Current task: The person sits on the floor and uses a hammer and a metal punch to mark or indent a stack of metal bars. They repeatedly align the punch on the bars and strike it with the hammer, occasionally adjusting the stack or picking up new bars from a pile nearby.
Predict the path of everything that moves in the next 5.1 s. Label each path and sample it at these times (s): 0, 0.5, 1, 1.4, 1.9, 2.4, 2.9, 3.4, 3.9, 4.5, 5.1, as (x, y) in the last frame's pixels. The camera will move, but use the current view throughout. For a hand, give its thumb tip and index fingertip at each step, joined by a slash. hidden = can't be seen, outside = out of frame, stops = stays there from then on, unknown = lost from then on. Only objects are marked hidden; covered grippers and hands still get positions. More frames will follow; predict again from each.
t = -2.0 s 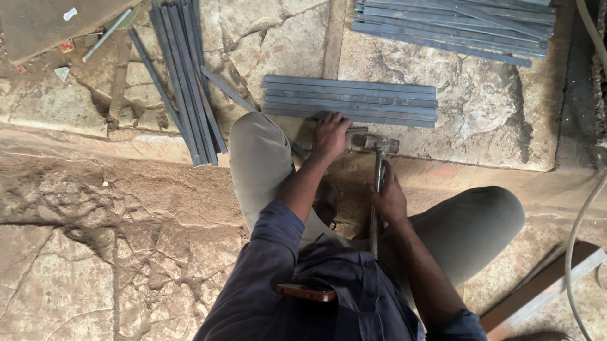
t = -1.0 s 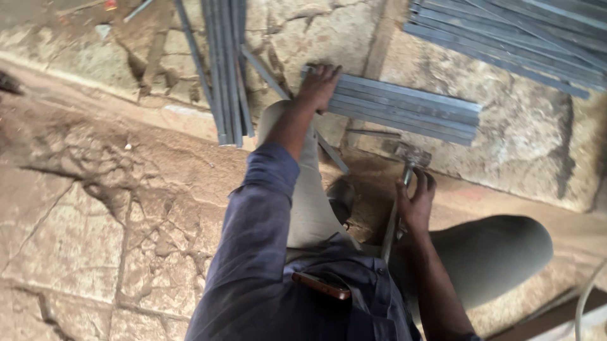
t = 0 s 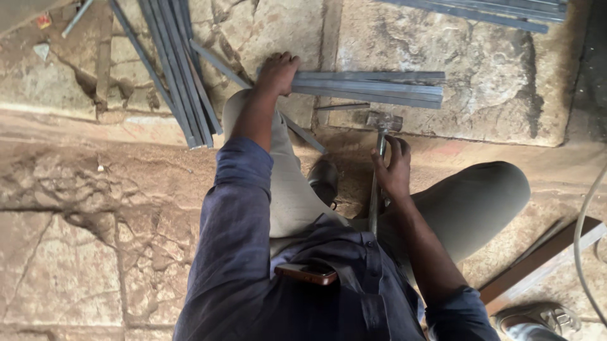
bunch of flat blue-grey metal bars: (358, 87) (355, 86) (358, 81) (362, 83) outside outside hidden hidden hidden hidden hidden
single flat metal bar: (249, 89) (249, 89) (249, 89) (249, 89) (249, 89) (249, 89) (249, 89) (241, 98) (229, 98) (207, 107) hidden
left hand: (287, 93)/(296, 62) (286, 88)/(293, 69) (290, 80)/(296, 61) (299, 82)/(305, 65) outside (288, 47)/(277, 30) (240, 149)/(239, 146) (288, 134)/(296, 133) (279, 144)/(277, 145) (244, 160)/(250, 167) (195, 120)/(175, 117)
right hand: (373, 151)/(388, 135) (378, 143)/(393, 127) (375, 109)/(356, 110) (407, 96)/(377, 88) (508, 19)/(488, 29) (472, 75)/(454, 70) (400, 112)/(400, 112) (378, 147)/(376, 152) stops

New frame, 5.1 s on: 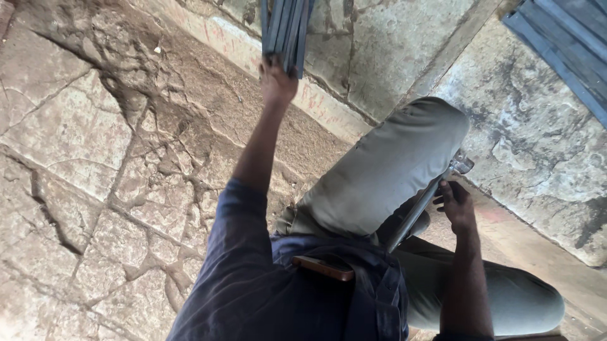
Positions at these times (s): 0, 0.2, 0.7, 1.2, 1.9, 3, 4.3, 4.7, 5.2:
small bundle of flat metal bars: hidden (270, 16) (285, 18) outside (369, 1) (512, 193) (496, 194) stops
single flat metal bar: hidden hidden hidden hidden hidden hidden hidden (277, 13) outside
left hand: (291, 67)/(277, 54) (282, 52)/(262, 51) (285, 63)/(263, 68) (298, 67)/(281, 70) (369, 59)/(368, 64) (430, 219)/(434, 209) (278, 60)/(263, 62) (279, 62)/(269, 67) (277, 39)/(268, 52)
right hand: (443, 183)/(438, 186) (444, 187)/(439, 190) (450, 191)/(445, 194) (453, 204)/(452, 208) (505, 177)/(494, 173) (536, 208)/(524, 188) (518, 201)/(518, 197) (514, 202)/(513, 197) (518, 205)/(517, 197)

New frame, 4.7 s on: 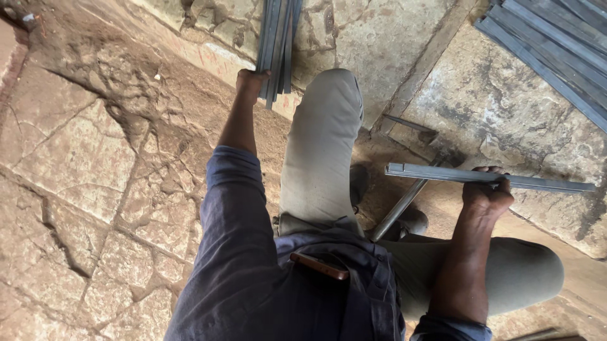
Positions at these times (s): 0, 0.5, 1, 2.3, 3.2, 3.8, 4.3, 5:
small bundle of flat metal bars: (488, 178) (490, 177) (480, 174) (500, 180) (500, 157) (507, 158) (502, 155) (502, 155)
single flat metal bar: (265, 28) (261, 15) (329, 18) (526, 176) hidden hidden hidden hidden
single flat metal bar: hidden hidden hidden hidden (548, 92) (548, 92) (541, 92) (523, 109)
left hand: (270, 72)/(262, 78) (266, 50)/(259, 63) (295, 81)/(285, 100) (422, 171)/(430, 149) (420, 135)/(434, 105) (432, 136)/(428, 121) (415, 96)/(424, 88) (408, 90)/(418, 75)
right hand: (505, 179)/(503, 174) (509, 181)/(507, 173) (504, 175)/(500, 167) (500, 174)/(500, 165) (503, 177)/(505, 178) (547, 135)/(549, 126) (545, 110)/(553, 97) (534, 125)/(539, 115)

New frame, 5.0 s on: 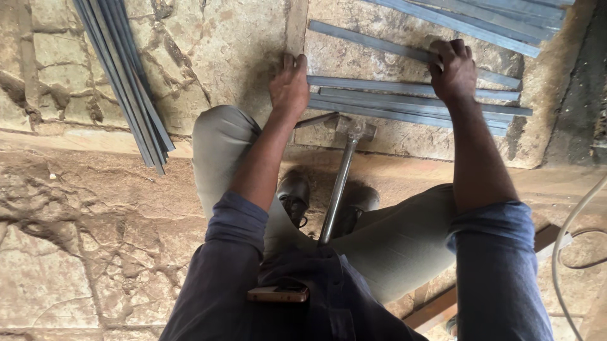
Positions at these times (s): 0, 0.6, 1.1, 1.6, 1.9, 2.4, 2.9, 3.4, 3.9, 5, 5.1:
small bundle of flat metal bars: (413, 104) (413, 104) (413, 104) (406, 99) (405, 100) (406, 95) (405, 98) (406, 99) (407, 92) (407, 87) (407, 86)
single flat metal bar: (414, 54) (412, 71) (413, 64) stops
left hand: (297, 79)/(300, 60) (312, 79)/(311, 54) (313, 70)/(304, 48) (300, 70)/(305, 53) (292, 73)/(300, 49) (314, 75)/(309, 44) (313, 72)/(307, 42) (300, 76)/(298, 64) (304, 80)/(302, 71) (294, 78)/(297, 64) (299, 80)/(298, 67)
right hand: (431, 64)/(432, 53) (424, 92)/(430, 70) (417, 94)/(422, 81) (411, 96)/(410, 88) (405, 84)/(410, 69) (413, 89)/(426, 57) (414, 95)/(419, 83) (421, 99)/(426, 95) (416, 93)/(425, 89) (420, 100)/(429, 96) (424, 92)/(434, 92)

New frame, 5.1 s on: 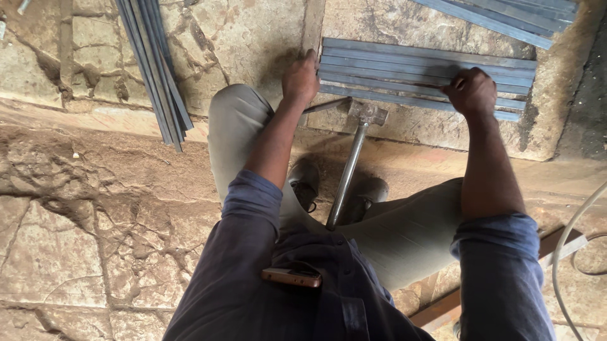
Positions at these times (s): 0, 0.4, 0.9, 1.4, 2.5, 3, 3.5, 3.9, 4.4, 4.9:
single flat metal bar: hidden hidden hidden hidden hidden hidden hidden (450, 22) (446, 24) (515, 44)
thin metal punch: (326, 105) (326, 105) (326, 105) (326, 105) (326, 105) (333, 125) (341, 110) (315, 78) (284, 59) (316, 56)
left hand: (315, 76)/(314, 64) (317, 86)/(322, 82) (322, 86)/(321, 86) (326, 89)/(320, 72) (328, 102)/(318, 54) (326, 118)/(326, 107) (326, 111)/(329, 103) (310, 82)/(308, 75) (278, 73)/(274, 64) (338, 73)/(322, 55)
right hand: (439, 91)/(449, 90) (428, 110)/(436, 99) (436, 104)/(439, 100) (430, 106)/(438, 90) (421, 118)/(444, 59) (427, 90)/(461, 46) (432, 104)/(441, 95) (434, 61)/(449, 41) (440, 37)/(446, 12) (519, 55)/(513, 38)

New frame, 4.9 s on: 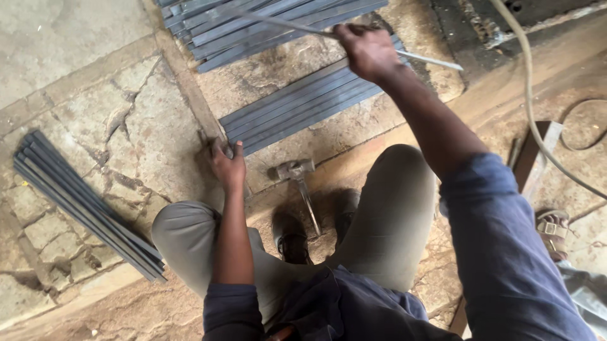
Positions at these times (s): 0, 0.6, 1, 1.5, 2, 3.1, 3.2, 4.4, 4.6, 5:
small bundle of flat metal bars: (315, 98) (315, 98) (315, 98) (315, 98) (316, 93) (308, 108) stops
single flat metal bar: (343, 38) (424, 88) (426, 98) (422, 100) (421, 91) (420, 70) (417, 74) (396, 104) stops
steel-handled hammer: (302, 186) (302, 186) (302, 186) (302, 186) (302, 186) (302, 186) (302, 186) (328, 174) (335, 172) (333, 184)
thin metal punch: (208, 148) (212, 158) (208, 162) (206, 165) (205, 161) (205, 161) (205, 161) (190, 137) (193, 132) (198, 133)
left hand: (239, 142)/(217, 138) (252, 129)/(217, 126) (244, 128)/(212, 127) (244, 131)/(211, 128) (292, 144)/(264, 100) (277, 133)/(256, 103) (246, 114)/(229, 95) (196, 137)/(186, 136) (196, 131)/(173, 134) (200, 131)/(188, 129)
right hand: (354, 42)/(341, 32) (428, 107)/(428, 90) (429, 113)/(428, 97) (423, 117)/(423, 97) (425, 112)/(423, 93) (428, 67)/(434, 61) (420, 64)/(421, 59) (301, 190)/(308, 185) (295, 183)/(300, 184) (290, 188)/(300, 192)

